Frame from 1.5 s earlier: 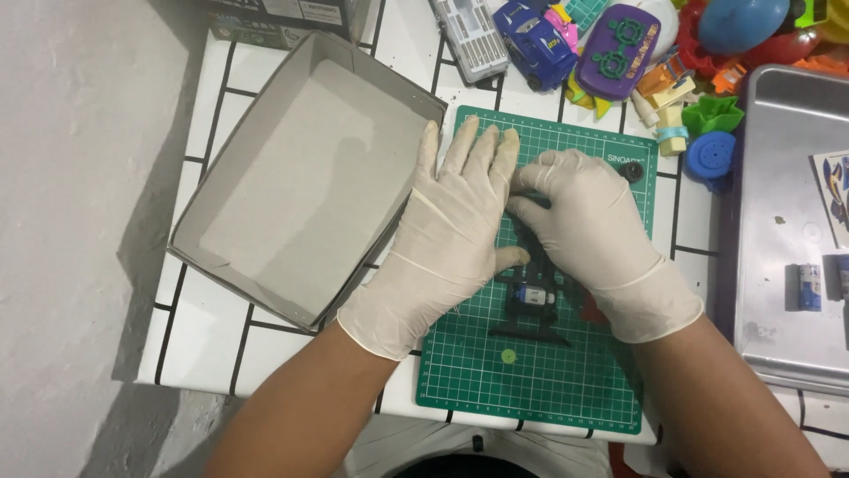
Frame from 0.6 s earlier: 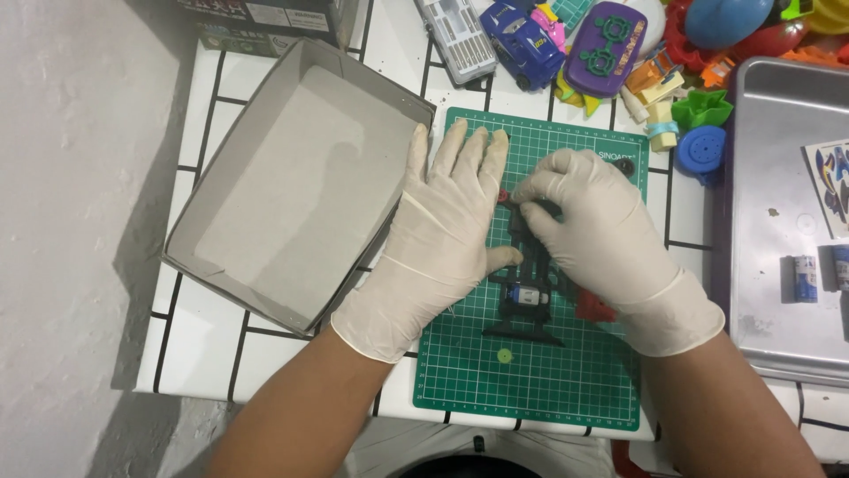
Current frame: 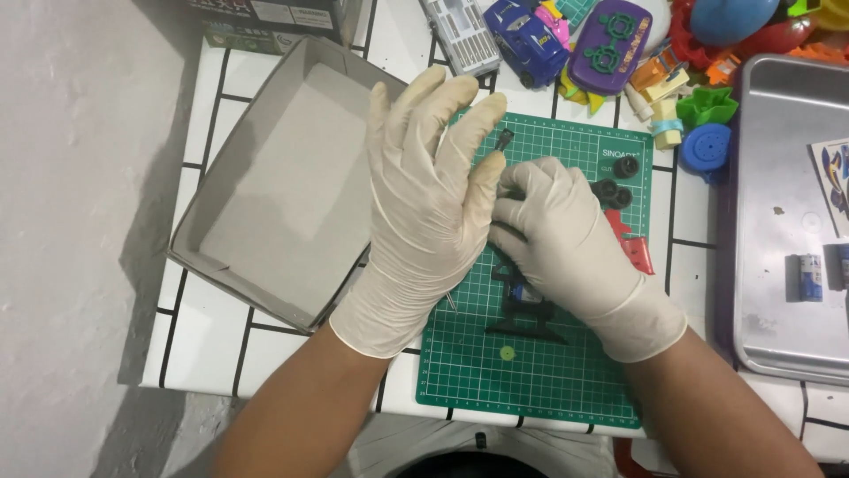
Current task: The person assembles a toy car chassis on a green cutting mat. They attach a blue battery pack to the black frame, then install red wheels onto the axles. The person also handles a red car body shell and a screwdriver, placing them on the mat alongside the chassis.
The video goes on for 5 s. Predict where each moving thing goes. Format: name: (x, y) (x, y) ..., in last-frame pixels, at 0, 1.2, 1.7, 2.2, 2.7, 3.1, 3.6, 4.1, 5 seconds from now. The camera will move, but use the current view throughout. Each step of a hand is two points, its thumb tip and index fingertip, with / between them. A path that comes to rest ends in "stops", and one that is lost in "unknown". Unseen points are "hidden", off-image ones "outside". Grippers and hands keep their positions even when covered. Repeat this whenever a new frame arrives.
black toy car chassis: (525, 303) (525, 303) (546, 270) (545, 265) (543, 262) (542, 263) (531, 283) stops
small red roller wheel: hidden (561, 218) (579, 320) (566, 342) stops
left hand: (499, 148)/(496, 101) (560, 204)/(549, 206) (559, 293)/(584, 199) (545, 305)/(568, 204) (544, 305)/(566, 205) (544, 306)/(566, 207) (495, 146)/(490, 99) (488, 146)/(476, 91) (551, 217)/(546, 224)
right hand: (483, 219)/(496, 210) (554, 226)/(563, 208) (580, 323)/(583, 312) (567, 343)/(566, 337) (567, 344)/(565, 337) (575, 370)/(615, 364) (574, 298)/(574, 277) (472, 202)/(457, 172) (552, 225)/(565, 208)

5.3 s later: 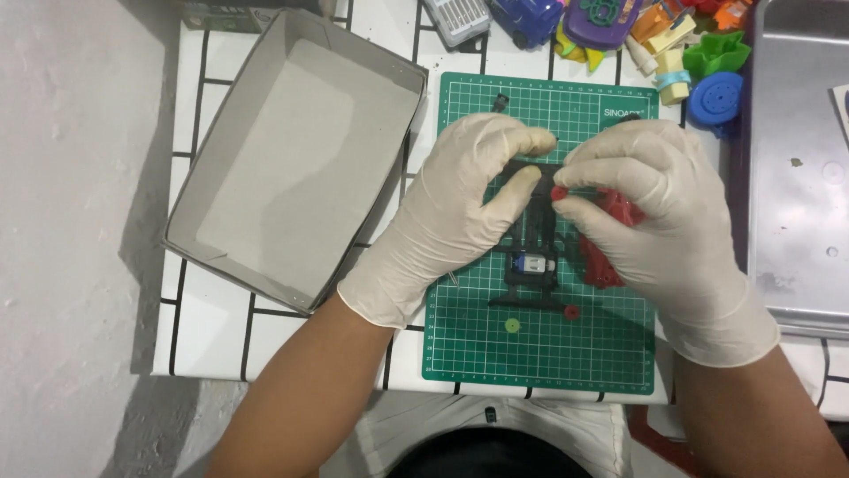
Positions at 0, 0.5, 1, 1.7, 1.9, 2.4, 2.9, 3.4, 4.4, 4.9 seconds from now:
black toy car chassis: (535, 239) (533, 215) (532, 211) (530, 212) (530, 211) (518, 269) stops
small red roller wheel: (558, 194) (492, 315) (490, 309) stops
left hand: (537, 176)/(550, 150) (531, 237)/(535, 122) (526, 234)/(535, 123) (527, 235)/(532, 125) (525, 232)/(532, 125) (529, 153)/(525, 85) (489, 114)/(471, 55) (489, 114)/(474, 57) (557, 150)/(548, 146) (549, 145)/(542, 146)
right hand: (546, 197)/(558, 184) (491, 312)/(492, 307) (491, 303)/(489, 299) (489, 322)/(523, 308) (495, 323)/(497, 293) (530, 238)/(554, 230) (477, 209)/(477, 196) (470, 205)/(468, 198) (562, 156)/(561, 156) (564, 163)/(567, 151)

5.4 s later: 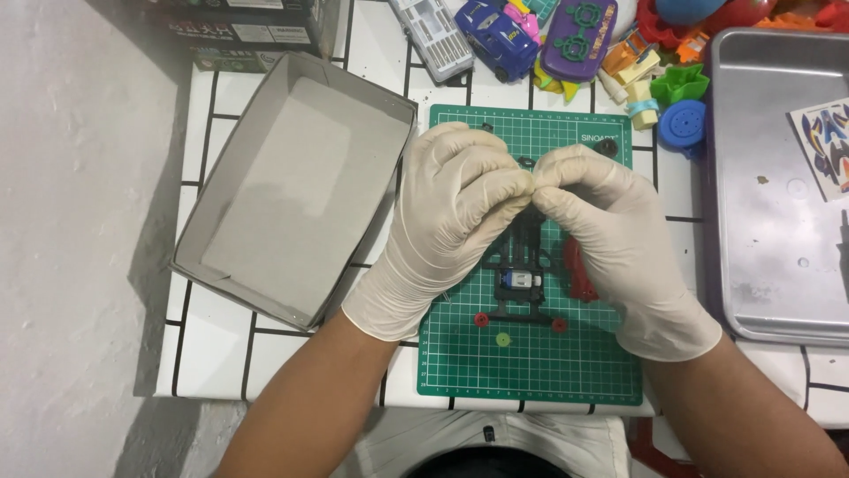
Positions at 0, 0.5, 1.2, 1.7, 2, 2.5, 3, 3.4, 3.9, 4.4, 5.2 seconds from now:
tiny silver screw: (533, 191) (556, 189) (581, 186) (572, 188) (576, 189) (577, 191) (578, 192) (579, 192) (579, 192) hidden hidden
left hand: (531, 181)/(527, 178) (536, 203)/(532, 138) (517, 223)/(540, 167) (514, 217)/(541, 174) (520, 219)/(548, 173) (524, 216)/(554, 172) (528, 216)/(560, 172) (529, 215)/(562, 170) (532, 217)/(567, 171) (531, 216)/(568, 172) (526, 212)/(570, 172)
right hand: (535, 193)/(536, 190) (573, 173)/(581, 173) (588, 183)/(590, 180) (579, 187)/(582, 183) (582, 181)/(589, 181) (583, 181)/(589, 183) (585, 181)/(587, 182) (586, 181)/(588, 182) (585, 184)/(594, 184) stops

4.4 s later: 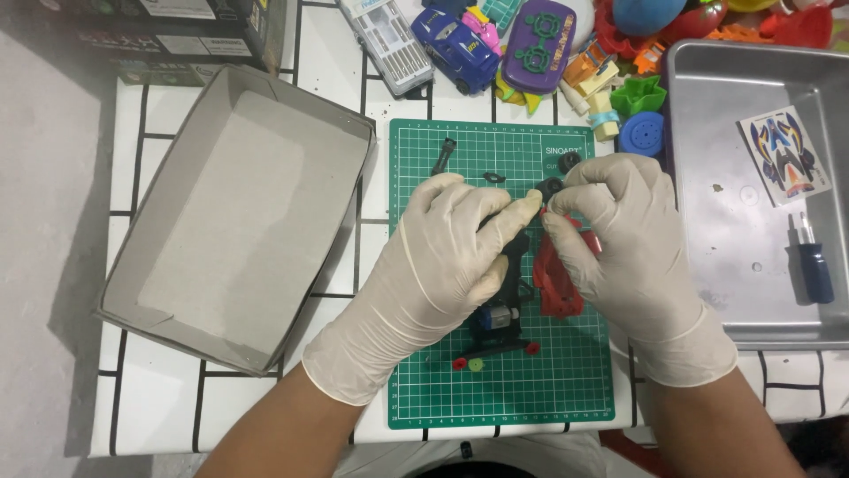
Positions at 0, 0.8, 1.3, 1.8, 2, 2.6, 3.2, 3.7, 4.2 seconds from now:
black toy car chassis: (505, 288) (505, 286) (504, 291) (505, 291) (505, 291) (504, 288) (490, 277) stops
left hand: (497, 239)/(533, 195) (492, 235)/(535, 195) (491, 238)/(543, 200) (493, 239)/(538, 198) (493, 240)/(537, 199) (488, 242)/(532, 192) (477, 238)/(502, 179) (472, 239)/(493, 180) (471, 240)/(494, 182)
right hand: (550, 209)/(561, 205) (556, 207)/(562, 207) (549, 215)/(561, 211) (548, 213)/(566, 212) (549, 215)/(563, 212) (552, 223)/(566, 211) (551, 231)/(550, 224) (556, 237)/(554, 230) (541, 248)/(542, 236)

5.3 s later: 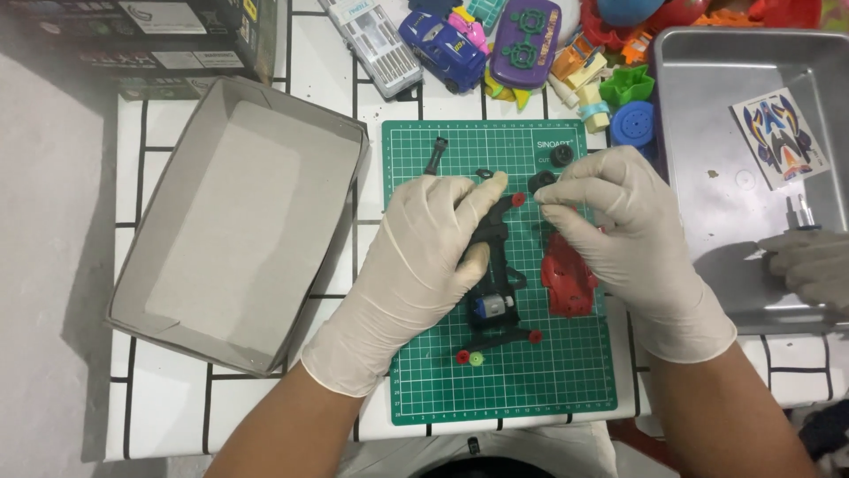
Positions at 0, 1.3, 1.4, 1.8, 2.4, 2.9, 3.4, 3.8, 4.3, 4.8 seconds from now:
left hand: (477, 241)/(500, 177) (482, 236)/(509, 178) (482, 237)/(509, 178) (484, 236)/(511, 178) (485, 240)/(519, 182) (487, 242)/(524, 185) (485, 242)/(513, 180) (485, 242)/(518, 183) (483, 241)/(522, 186) (484, 248)/(521, 195)

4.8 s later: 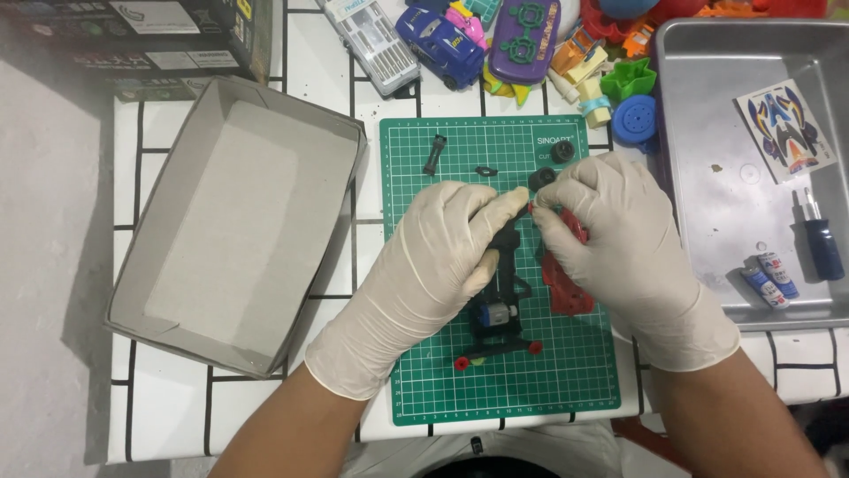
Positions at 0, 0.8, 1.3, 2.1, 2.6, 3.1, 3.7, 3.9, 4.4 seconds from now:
black toy car chassis: (496, 285) (495, 283) (494, 284) (490, 281) (475, 317) stops
left hand: (483, 247)/(520, 192) (484, 249)/(511, 191) (484, 250)/(512, 195) (479, 246)/(498, 186) (391, 257)/(337, 137) (384, 282)/(288, 132) (394, 261)/(309, 119) (398, 251)/(317, 116) (413, 246)/(343, 118)
right hand: (537, 208)/(543, 199) (535, 210)/(540, 200) (533, 209)/(539, 205) (599, 164)/(590, 168) (591, 186)/(580, 179) (426, 254)/(431, 254) (432, 250)/(433, 235) (426, 252)/(428, 241) (424, 263)/(425, 244)

